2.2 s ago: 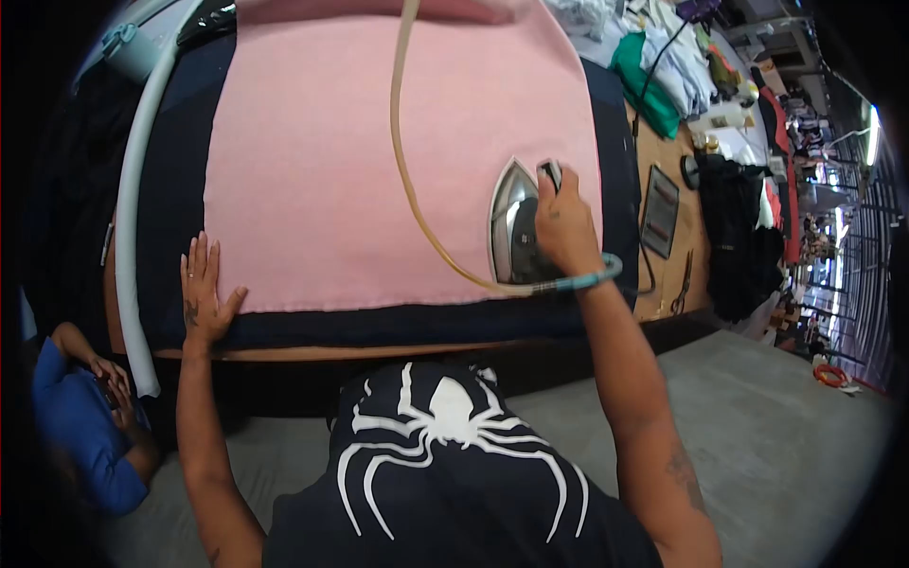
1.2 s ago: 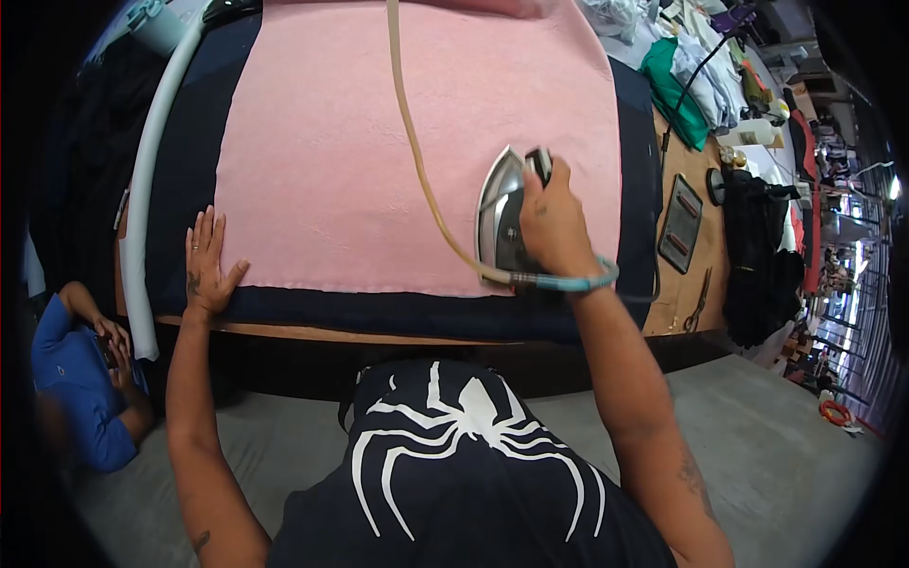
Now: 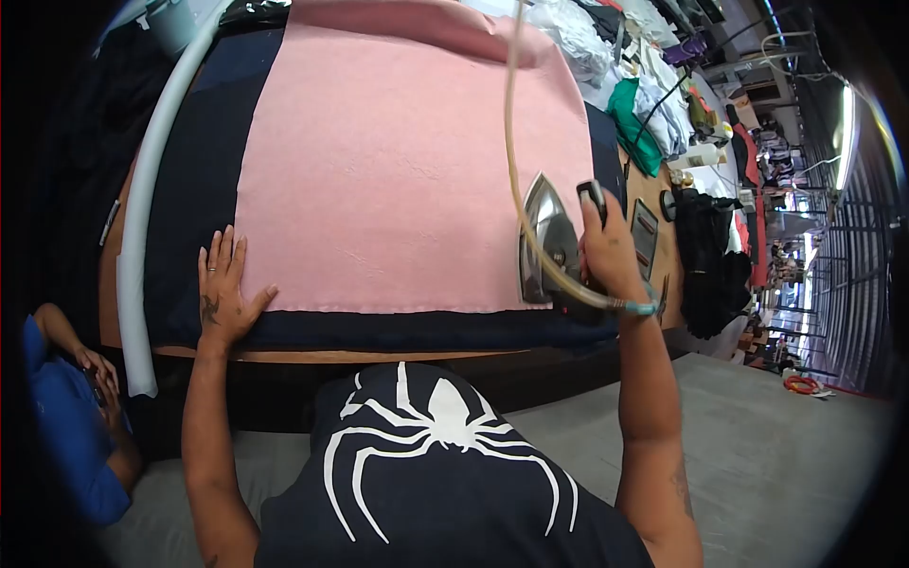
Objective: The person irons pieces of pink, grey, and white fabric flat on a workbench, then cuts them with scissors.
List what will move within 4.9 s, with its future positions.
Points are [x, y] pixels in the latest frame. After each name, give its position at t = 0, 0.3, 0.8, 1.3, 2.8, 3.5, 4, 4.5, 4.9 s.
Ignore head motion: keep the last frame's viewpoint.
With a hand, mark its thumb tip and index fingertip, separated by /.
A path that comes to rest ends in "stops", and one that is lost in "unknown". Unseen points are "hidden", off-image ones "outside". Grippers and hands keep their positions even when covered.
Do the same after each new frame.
steam iron with hose: [555, 248] [499, 275] [494, 263] [503, 248] [467, 243] [467, 224] [434, 217] [434, 234] [436, 214]
right hand: [583, 202]/[587, 193] [525, 235]/[537, 218] [517, 217]/[530, 205] [523, 207]/[534, 203] [489, 190]/[501, 184] [481, 168]/[499, 157] [451, 158]/[470, 157] [451, 183]/[470, 177] [449, 158]/[468, 159]

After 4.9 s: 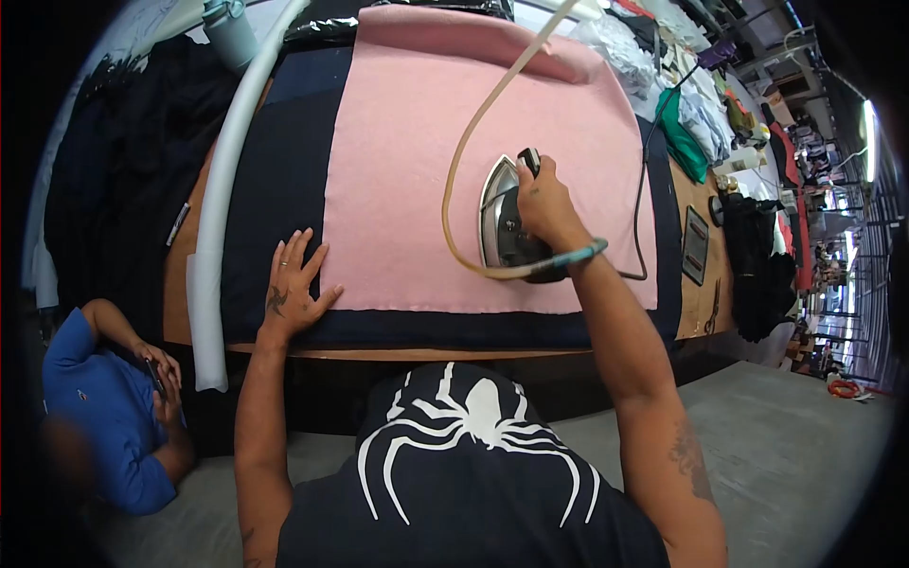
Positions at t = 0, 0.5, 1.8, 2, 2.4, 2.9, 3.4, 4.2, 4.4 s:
steam iron with hose: [510, 222] [476, 249] [446, 270] [445, 244] [446, 266] [443, 248] [432, 258] [415, 259] [417, 266]
right hand: [521, 169]/[536, 170] [488, 195]/[506, 189] [456, 221]/[477, 202] [455, 194]/[474, 180] [456, 218]/[477, 202] [451, 193]/[471, 179] [430, 204]/[449, 190] [418, 211]/[438, 197] [417, 218]/[439, 209]

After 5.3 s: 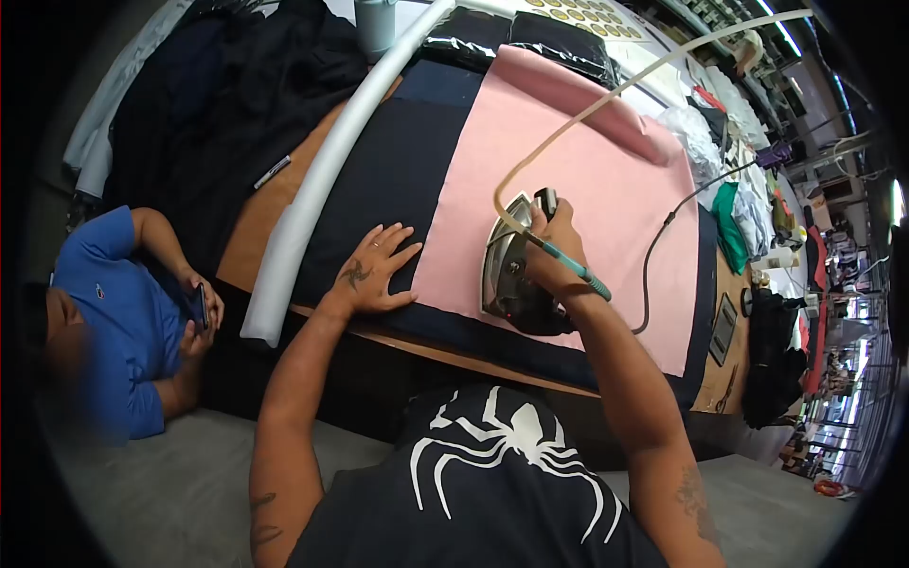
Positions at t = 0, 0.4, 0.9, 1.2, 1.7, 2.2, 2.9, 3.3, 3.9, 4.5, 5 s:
steam iron with hose: [518, 267] [489, 265] [489, 263] [487, 262] [495, 249] [465, 251] [459, 270] [453, 273] [440, 266] [435, 253] [432, 259]
left hand: [412, 293]/[418, 244] [411, 294]/[418, 244] [412, 294]/[419, 246] [411, 293]/[419, 244] [405, 279]/[409, 232] [399, 271]/[405, 228] [393, 264]/[396, 224] [388, 260]/[390, 223] [384, 258]/[388, 220] [377, 258]/[378, 217] unknown
right hand: [533, 211]/[548, 213] [503, 212]/[522, 216] [502, 212]/[519, 219] [502, 209]/[520, 215] [501, 190]/[520, 196] [477, 193]/[495, 200] [468, 209]/[483, 215] [458, 213]/[477, 213] [439, 207]/[462, 209] [436, 198]/[457, 200] [435, 196]/[453, 201]

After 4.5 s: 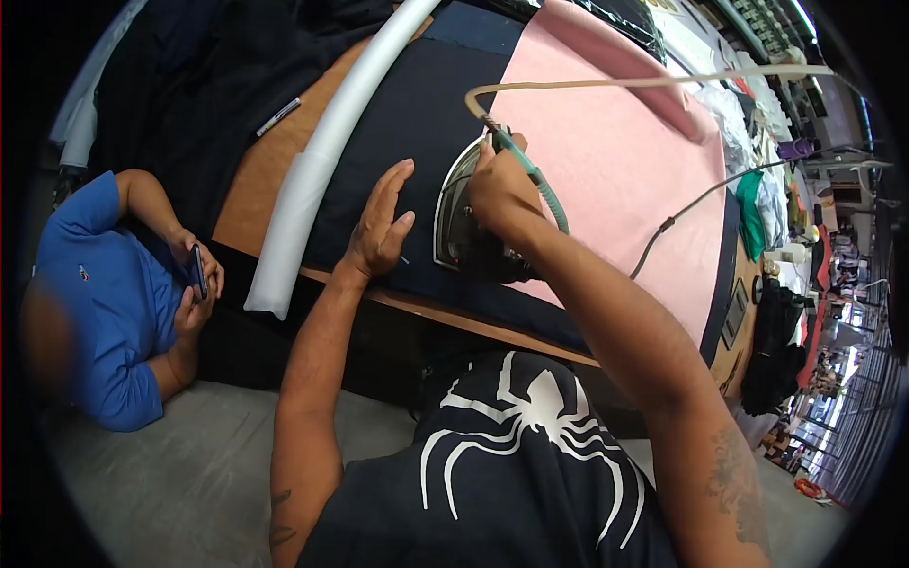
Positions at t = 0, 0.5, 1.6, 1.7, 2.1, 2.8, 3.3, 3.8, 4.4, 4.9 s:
steam iron with hose: [470, 213] [468, 219] [748, 324] [754, 331] [747, 323] [733, 318] stops
pink fabric piece: [599, 165] [599, 165] [599, 165] [599, 165] [599, 165] [599, 165] [584, 183] [591, 183] [615, 196] [614, 237]
right hand: [481, 153]/[502, 156] [482, 150]/[498, 157] [767, 306]/[770, 289] [773, 309]/[777, 296] [767, 303]/[770, 300] [757, 297]/[756, 297] [711, 338]/[718, 330] [681, 343]/[689, 345] [697, 353]/[701, 350] [678, 388]/[682, 387]

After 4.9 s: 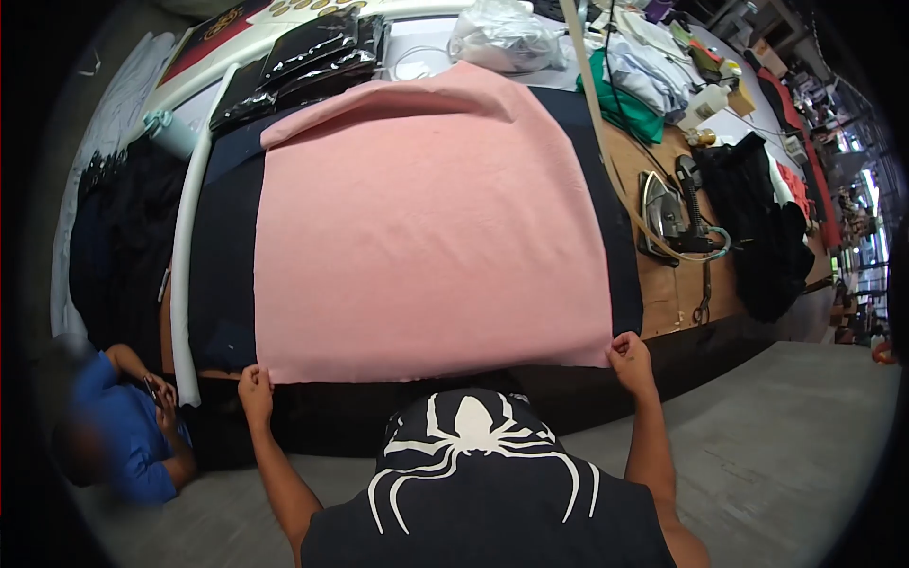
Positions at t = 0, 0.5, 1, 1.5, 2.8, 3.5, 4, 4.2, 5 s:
steam iron with hose: [669, 216] [669, 216] [669, 216] [669, 216] [669, 216] [669, 217] [601, 253] [591, 251] [588, 234]
pink fabric piece: [426, 230] [441, 220] [440, 214] [451, 209] [430, 220] stops
left hand: [262, 366]/[263, 367] [297, 264]/[286, 251] [436, 169]/[419, 144] [453, 162]/[435, 136] [594, 148]/[593, 122] unknown
right hand: [607, 346]/[615, 342] [589, 145]/[589, 158] [533, 114]/[538, 112] [575, 171]/[584, 152] [631, 308]/[639, 299] [675, 184]/[688, 185] [609, 221]/[628, 215] [597, 219]/[617, 214] [595, 205]/[614, 202]

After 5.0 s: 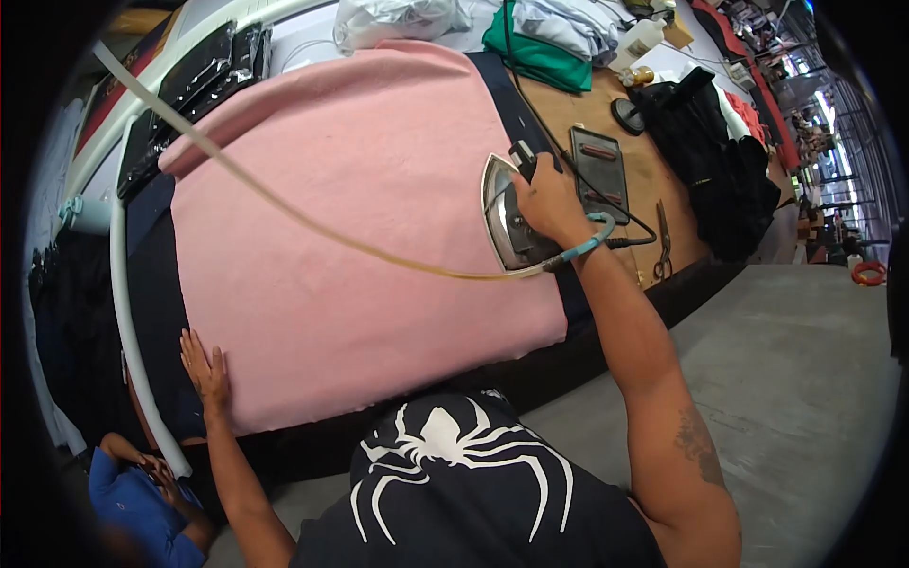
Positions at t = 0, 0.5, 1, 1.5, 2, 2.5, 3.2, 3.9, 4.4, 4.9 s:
steam iron with hose: [517, 214] [506, 248] [478, 213] [481, 228] [451, 243] [436, 232] [433, 221] [422, 270] [410, 244] [414, 245]
right hand: [517, 184]/[540, 175] [504, 214]/[528, 197] [468, 182]/[494, 173] [469, 188]/[494, 178] [443, 204]/[470, 188] [422, 195]/[450, 185] [417, 180]/[446, 168] [404, 235]/[431, 217] [395, 211]/[423, 195] [396, 206]/[423, 190]

